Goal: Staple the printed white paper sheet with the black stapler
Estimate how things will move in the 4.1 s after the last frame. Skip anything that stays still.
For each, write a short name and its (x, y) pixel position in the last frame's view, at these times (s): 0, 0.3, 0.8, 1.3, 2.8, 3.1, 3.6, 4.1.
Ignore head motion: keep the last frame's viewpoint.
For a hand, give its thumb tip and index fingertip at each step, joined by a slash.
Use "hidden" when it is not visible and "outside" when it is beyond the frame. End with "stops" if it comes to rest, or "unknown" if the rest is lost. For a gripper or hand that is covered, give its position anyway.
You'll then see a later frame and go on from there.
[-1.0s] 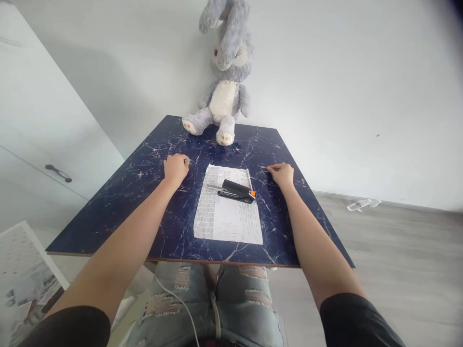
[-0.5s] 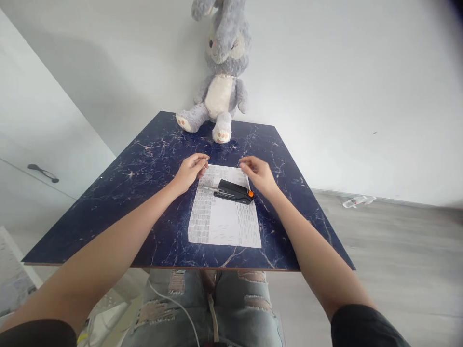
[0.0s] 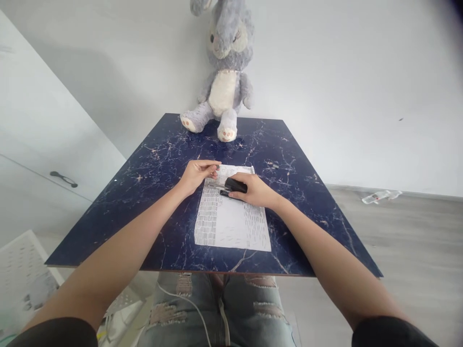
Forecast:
black stapler with orange button: (235, 187) (237, 187) (237, 184) (239, 186) (266, 177) (264, 194) (252, 188) (244, 188)
printed white paper sheet: (232, 208) (232, 208) (232, 208) (232, 208) (218, 200) (218, 196) (222, 204) (223, 206)
small strip of staples: (218, 165) (218, 178) hidden hidden hidden hidden hidden hidden
left hand: (219, 167)/(220, 163) (220, 181)/(221, 174) (223, 187)/(223, 183) (220, 192)/(222, 185) (237, 205)/(245, 185) (237, 198)/(240, 180) (242, 216)/(248, 183) (245, 213)/(245, 178)
right hand: (230, 193)/(231, 188) (232, 191)/(236, 188) (232, 191)/(238, 187) (233, 194)/(237, 190) (257, 184)/(251, 176) (256, 207)/(245, 199) (244, 198)/(234, 191) (235, 179)/(227, 183)

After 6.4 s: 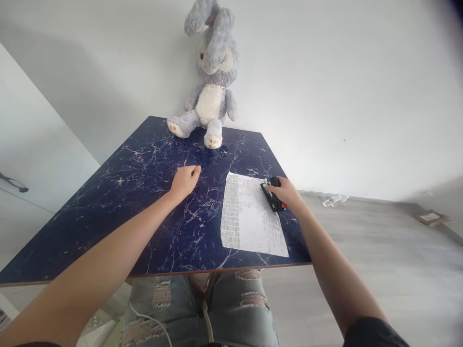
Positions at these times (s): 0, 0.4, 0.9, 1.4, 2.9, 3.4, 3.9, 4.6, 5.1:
black stapler with orange button: (274, 194) (253, 198) (253, 198) (185, 186) (205, 194) (211, 194) (210, 194) (212, 176) (222, 176)
printed white paper sheet: (251, 214) (251, 215) (251, 214) (180, 203) (200, 212) stops
left hand: (200, 167)/(195, 179) (200, 167)/(196, 180) (194, 162)/(180, 171) (150, 147)/(141, 162) (196, 161)/(198, 172) (197, 162)/(202, 170) (191, 157)/(199, 167) (205, 166)/(208, 172) (186, 155)/(189, 162)
right hand: (268, 186)/(274, 187) (245, 189)/(253, 190) (246, 179)/(248, 171) (182, 168)/(185, 159) (210, 205)/(208, 198) (220, 200)/(207, 191) (221, 196)/(208, 188) (220, 184)/(206, 178) (224, 185)/(220, 172)

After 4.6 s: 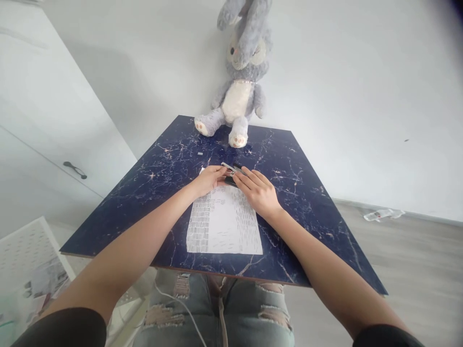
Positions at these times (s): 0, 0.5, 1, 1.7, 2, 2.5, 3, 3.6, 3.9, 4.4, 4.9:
black stapler with orange button: (236, 176) (247, 177) (242, 195) (236, 193) (236, 193) (236, 193) (236, 193) (235, 192) (235, 192) (235, 191) (242, 187)
small strip of staples: (200, 153) (200, 153) hidden hidden hidden hidden hidden hidden hidden (207, 159) (228, 180)
left hand: (230, 166)/(232, 172) (211, 153)/(214, 160) (242, 184)/(246, 182) (202, 163)/(200, 154) (203, 164)/(202, 156) (204, 164)/(206, 159) (202, 164)/(206, 162) (198, 161)/(206, 157) (196, 165)/(206, 163) (209, 162)/(210, 160) (229, 186)/(228, 182)
right hand: (244, 185)/(230, 178) (248, 187)/(245, 173) (244, 185)/(242, 178) (271, 176)/(270, 177) (270, 177)/(267, 173) (252, 176)/(248, 173) (244, 181)/(240, 181) (236, 198)/(234, 191) (235, 198)/(235, 193) (236, 198)/(237, 195) (242, 192)/(243, 188)

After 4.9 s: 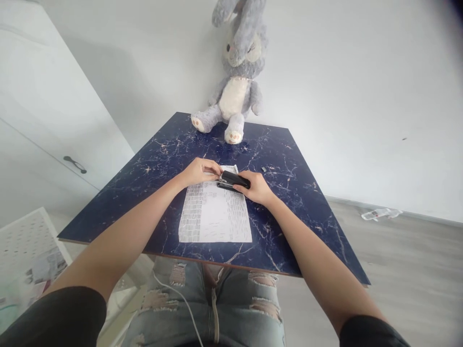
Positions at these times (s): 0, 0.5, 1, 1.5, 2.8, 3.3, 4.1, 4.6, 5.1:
black stapler with orange button: (234, 181) (234, 182) (235, 180) (235, 180) (235, 181) (235, 181) (235, 181) (231, 187) (242, 173)
left hand: (221, 179)/(220, 176) (220, 181)/(220, 177) (221, 182)/(219, 176) (221, 184)/(222, 176) (221, 184)/(221, 177) (221, 185)/(219, 177) (212, 183)/(216, 178) (221, 191)/(226, 175) (215, 162)/(215, 165)
right hand: (234, 185)/(235, 181) (234, 185)/(236, 180) (235, 185)/(236, 180) (234, 186)/(236, 181) (234, 186)/(236, 181) (234, 186)/(236, 180) (235, 185)/(236, 181) (231, 190)/(231, 185) (240, 176)/(242, 173)

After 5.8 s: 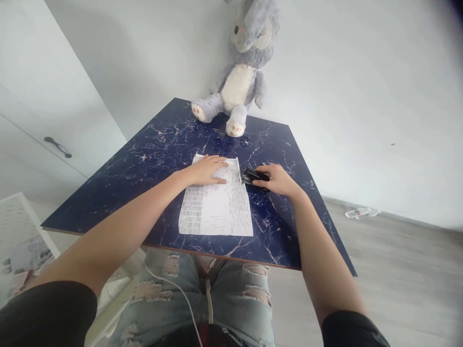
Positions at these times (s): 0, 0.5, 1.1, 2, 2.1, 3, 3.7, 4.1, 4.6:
black stapler with orange button: (256, 178) (251, 194) (220, 199) (208, 205) (192, 205) (234, 207) (233, 189) (274, 206) (274, 206)
printed white paper sheet: (216, 196) (216, 196) (216, 195) (212, 192) (212, 192) (213, 192) (218, 193) (258, 202) (258, 202)
left hand: (225, 183)/(229, 166) (228, 189)/(237, 179) (230, 187)/(235, 173) (226, 205)/(242, 191) (228, 204)/(243, 191) (228, 204)/(242, 191) (202, 151)/(209, 152) (205, 153)/(212, 156) (182, 133)/(173, 140)
right hand: (254, 181)/(255, 180) (262, 200)/(263, 197) (245, 208)/(240, 203) (248, 217)/(243, 209) (246, 207)/(240, 205) (244, 218)/(248, 211) (226, 186)/(231, 187) (284, 179)/(280, 190) (239, 165)/(243, 156)

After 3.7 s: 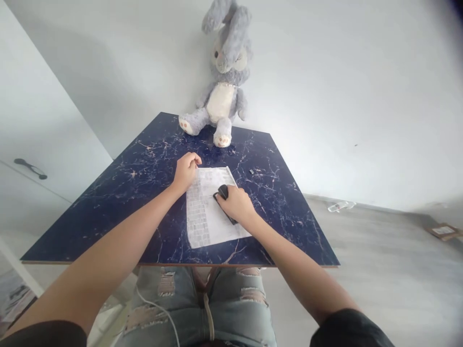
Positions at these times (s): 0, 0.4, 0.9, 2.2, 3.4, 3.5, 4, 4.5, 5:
black stapler with orange button: (226, 201) (262, 214) (262, 214) (180, 194) (219, 186) (216, 187) (224, 190) (227, 186) (135, 206)
printed white paper sheet: (214, 206) (249, 211) (249, 211) (249, 211) (207, 185) (205, 187) (183, 205) (93, 314) hidden
left hand: (193, 164)/(200, 165) (196, 166)/(202, 169) (172, 148)/(163, 156) (151, 147)/(146, 150) (208, 178)/(218, 175) (210, 179)/(219, 176) (200, 177)/(193, 167) (177, 224)/(174, 201) (104, 270)/(117, 257)
right hand: (219, 195)/(224, 196) (270, 185)/(268, 194) (228, 174)/(232, 165) (187, 201)/(185, 194) (223, 203)/(217, 178) (222, 204)/(215, 181) (230, 188)/(222, 174) (238, 180)/(230, 172) (162, 189)/(169, 180)

